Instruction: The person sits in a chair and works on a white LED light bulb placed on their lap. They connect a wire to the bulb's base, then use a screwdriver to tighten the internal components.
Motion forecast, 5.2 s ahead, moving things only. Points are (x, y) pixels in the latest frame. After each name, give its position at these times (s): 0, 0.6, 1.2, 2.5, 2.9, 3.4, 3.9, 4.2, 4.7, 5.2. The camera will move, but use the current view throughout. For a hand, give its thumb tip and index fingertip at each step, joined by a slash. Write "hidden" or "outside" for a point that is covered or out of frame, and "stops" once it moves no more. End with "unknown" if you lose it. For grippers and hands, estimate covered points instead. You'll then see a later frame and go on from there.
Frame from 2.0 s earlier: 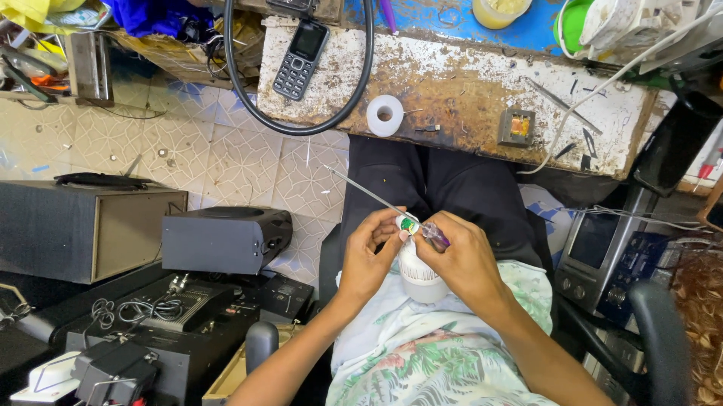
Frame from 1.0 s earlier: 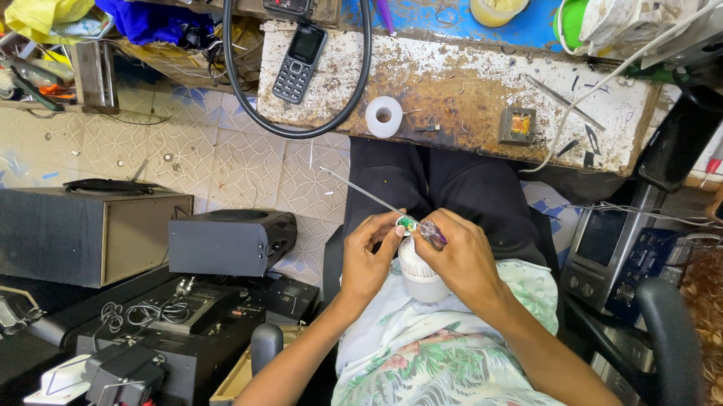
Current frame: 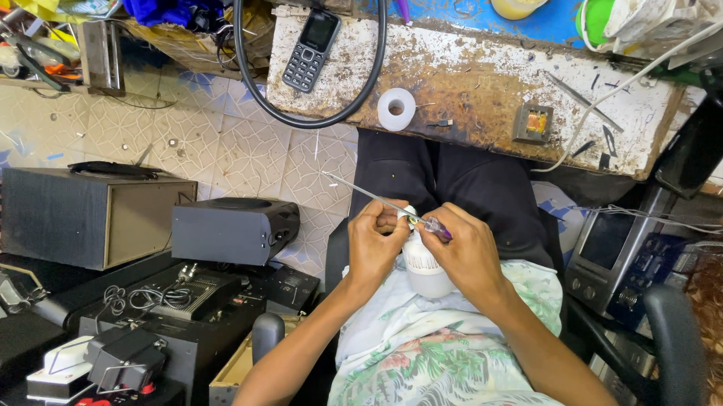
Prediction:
purple-handled screwdriver: (390, 206) (482, 231) (409, 199) (420, 185) (425, 175) (425, 173) (422, 186) (415, 186) (421, 182) (484, 213)
right hand: (422, 226)/(423, 225) (515, 274)/(508, 229) (425, 232)/(426, 227) (424, 223)/(427, 219) (425, 220)/(428, 217) (426, 221)/(431, 218) (423, 225)/(427, 222) (422, 227)/(425, 224) (423, 224)/(427, 223) (510, 257)/(518, 228)

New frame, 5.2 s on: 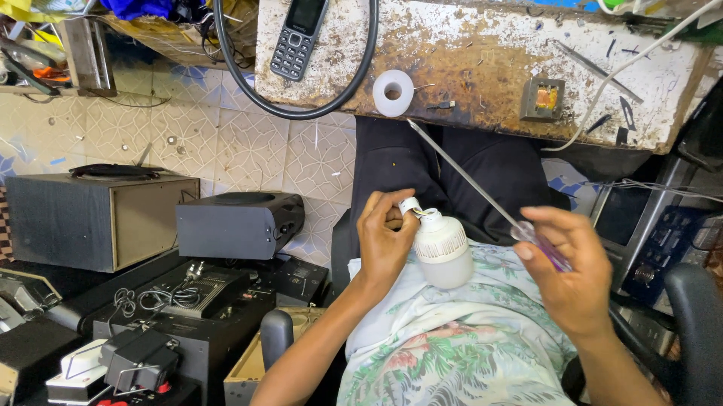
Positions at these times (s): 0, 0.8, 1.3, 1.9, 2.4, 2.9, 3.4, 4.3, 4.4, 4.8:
purple-handled screwdriver: (491, 201) (552, 293) (504, 276) (466, 275) (455, 270) (465, 271) (464, 277) (506, 264) (530, 261) (555, 238)
right hand: (521, 246)/(529, 215) (583, 314)/(585, 292) (514, 290)/(528, 277) (464, 299)/(474, 284) (449, 294)/(461, 279) (466, 296)/(474, 284) (462, 304)/(471, 292) (520, 271)/(531, 260) (555, 266)/(560, 256) (602, 240)/(600, 233)

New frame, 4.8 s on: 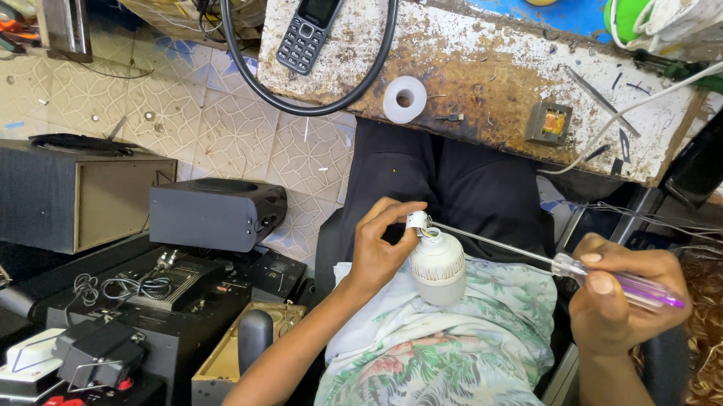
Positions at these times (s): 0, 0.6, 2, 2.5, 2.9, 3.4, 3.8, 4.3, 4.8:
purple-handled screwdriver: (555, 263) (549, 247) (520, 259) (515, 263) (515, 263) (514, 267) (514, 268) (515, 268) (547, 284)
left hand: (410, 227)/(425, 204) (414, 226)/(425, 193) (417, 226)/(427, 189) (418, 226)/(427, 189) (417, 226)/(427, 189) (417, 227)/(426, 188) (417, 227)/(426, 189) (418, 228)/(426, 188) (411, 223)/(422, 202)
right hand: (602, 270)/(598, 262) (598, 255)/(595, 249) (547, 274)/(553, 262) (538, 279)/(544, 266) (537, 281)/(543, 268) (532, 284)/(537, 271) (534, 285)/(541, 272) (534, 287)/(543, 274) (590, 306)/(588, 290)

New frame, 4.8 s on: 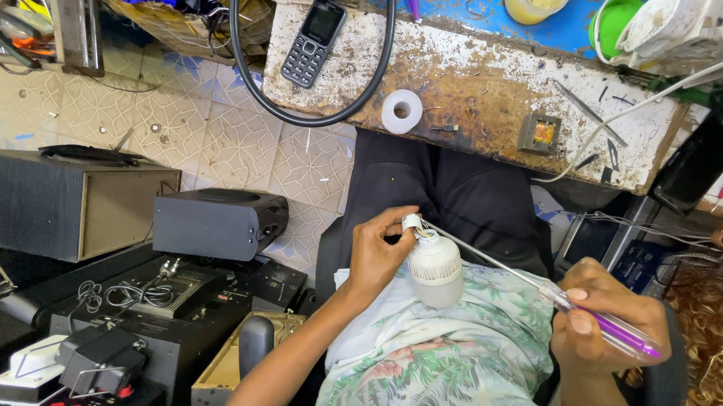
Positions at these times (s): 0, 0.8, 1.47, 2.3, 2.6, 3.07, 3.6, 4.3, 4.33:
white LED bulb with wired base cap: (435, 270) (435, 269) (435, 270) (435, 270) (435, 270) (432, 268) (430, 265) (429, 257) (431, 256)
purple-handled screwdriver: (539, 288) (487, 294) (462, 292) (467, 280) (469, 280) (462, 279) (460, 276) (472, 250) (471, 251)
left hand: (408, 230)/(418, 210) (406, 232)/(416, 209) (408, 233)/(416, 210) (407, 233)/(415, 210) (406, 233)/(416, 211) (404, 231)/(414, 209) (401, 222)/(408, 205) (402, 203)/(411, 188) (402, 202)/(410, 188)
right hand: (579, 307)/(578, 293) (501, 310)/(508, 304) (462, 310)/(472, 300) (472, 294)/(480, 287) (475, 295)/(481, 287) (465, 303)/(472, 295) (460, 300)/(476, 284) (481, 261)/(493, 249) (480, 264)/(485, 247)

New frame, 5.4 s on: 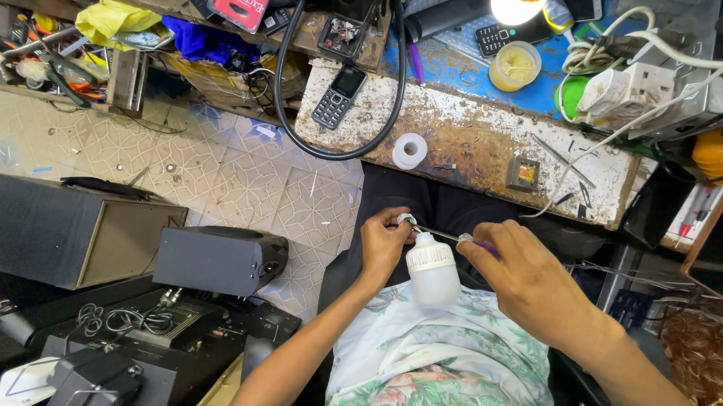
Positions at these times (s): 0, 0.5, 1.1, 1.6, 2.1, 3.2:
purple-handled screwdriver: (462, 239) (461, 239) (463, 230) (463, 227) (469, 225) (470, 212)
right hand: (513, 262)/(465, 243) (490, 268)/(462, 246) (468, 237)/(472, 231) (483, 236)/(468, 223) (468, 234)/(484, 224) (490, 225)/(483, 212)

